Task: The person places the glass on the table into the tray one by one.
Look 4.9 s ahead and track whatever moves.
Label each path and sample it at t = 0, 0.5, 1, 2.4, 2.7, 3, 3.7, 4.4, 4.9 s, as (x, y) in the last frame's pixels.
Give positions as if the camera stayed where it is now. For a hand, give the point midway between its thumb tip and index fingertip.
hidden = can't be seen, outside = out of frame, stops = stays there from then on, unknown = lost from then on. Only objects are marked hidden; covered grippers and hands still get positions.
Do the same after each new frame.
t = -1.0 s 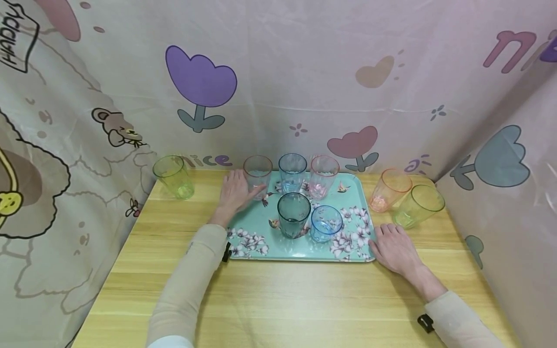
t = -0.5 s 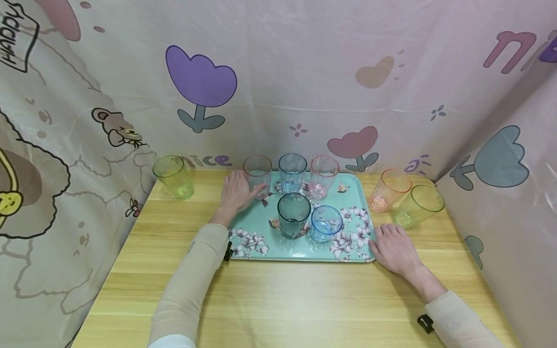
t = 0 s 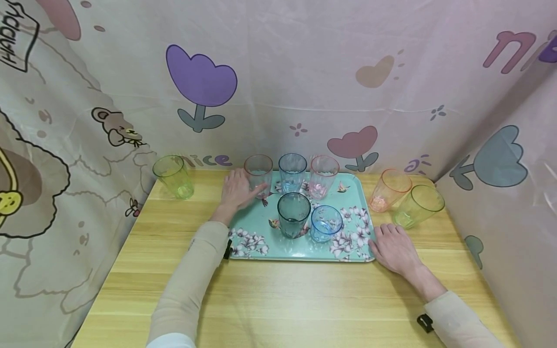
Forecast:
left hand: (250, 181) (246, 178) (236, 175) (163, 167) (153, 170) (153, 175) (158, 176) (162, 178) (163, 181)

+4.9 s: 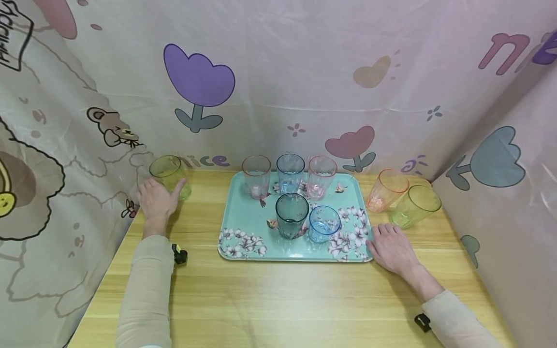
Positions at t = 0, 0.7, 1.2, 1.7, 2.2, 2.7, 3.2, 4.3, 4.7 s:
clear green glass: (171, 178) (174, 177) (176, 178) (182, 179) (191, 179) (204, 184) (217, 191) (247, 210) (252, 211)
left hand: (160, 181) (164, 181) (165, 182) (171, 184) (178, 185) (191, 193) (203, 198) (231, 217) (237, 218)

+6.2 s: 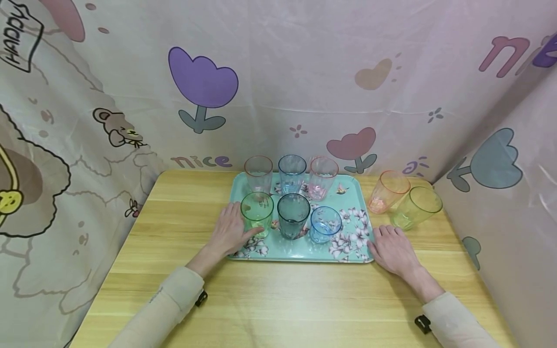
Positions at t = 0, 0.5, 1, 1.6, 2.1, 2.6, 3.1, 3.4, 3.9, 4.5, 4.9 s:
left hand: (245, 221) (247, 219) (240, 219) (224, 227) (216, 234) stops
right hand: (370, 242) (370, 241) (371, 239) (384, 236) (402, 236) (418, 233) (426, 227) (426, 224) (423, 221) (422, 215) (418, 220)

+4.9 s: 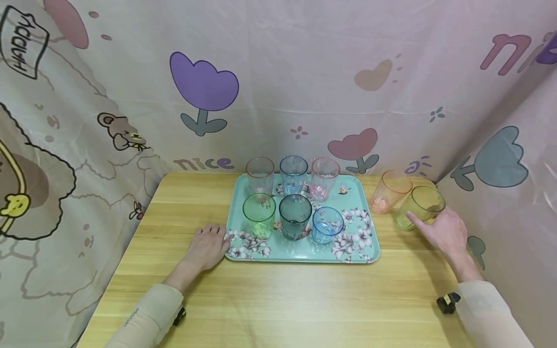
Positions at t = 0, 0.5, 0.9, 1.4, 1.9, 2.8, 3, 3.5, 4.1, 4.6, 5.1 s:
clear green glass: (419, 208) (420, 209) (421, 212) (419, 217) (414, 221) (403, 219) (398, 217) (383, 212) (369, 206) (361, 202) (357, 197)
right hand: (420, 220) (424, 225) (425, 226) (423, 227) (419, 230) (405, 233) (399, 230) (384, 216) (368, 211) (361, 206) (357, 197)

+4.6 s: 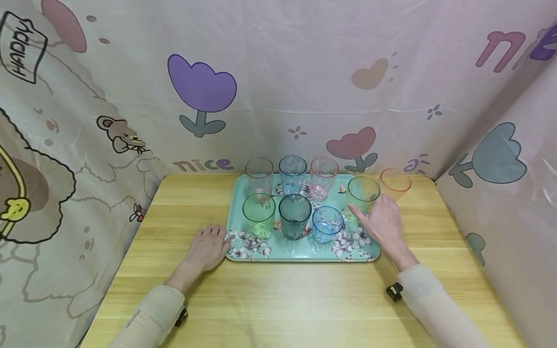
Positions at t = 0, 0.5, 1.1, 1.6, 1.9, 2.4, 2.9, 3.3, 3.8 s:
clear green glass: (360, 200) (356, 196) (354, 190) (352, 186) stops
right hand: (360, 204) (356, 196) (350, 200) (348, 193) (349, 189) (351, 186) (354, 193) (359, 201) (373, 210)

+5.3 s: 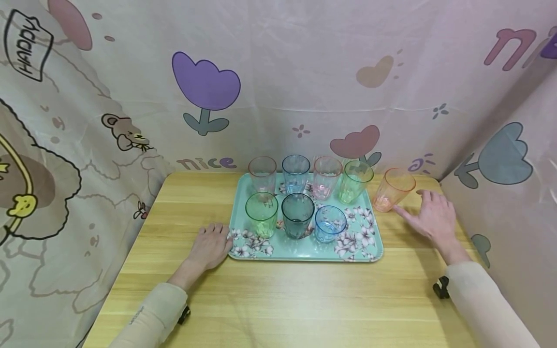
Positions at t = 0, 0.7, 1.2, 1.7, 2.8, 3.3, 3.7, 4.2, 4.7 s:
clear orange glass: (394, 189) (394, 189) (395, 189) (394, 190) (396, 194) (398, 197) (401, 199) (397, 203) (388, 208)
right hand: (406, 201) (398, 195) (393, 194) (392, 194) (395, 198) (399, 201) (402, 204) (399, 209) (387, 215)

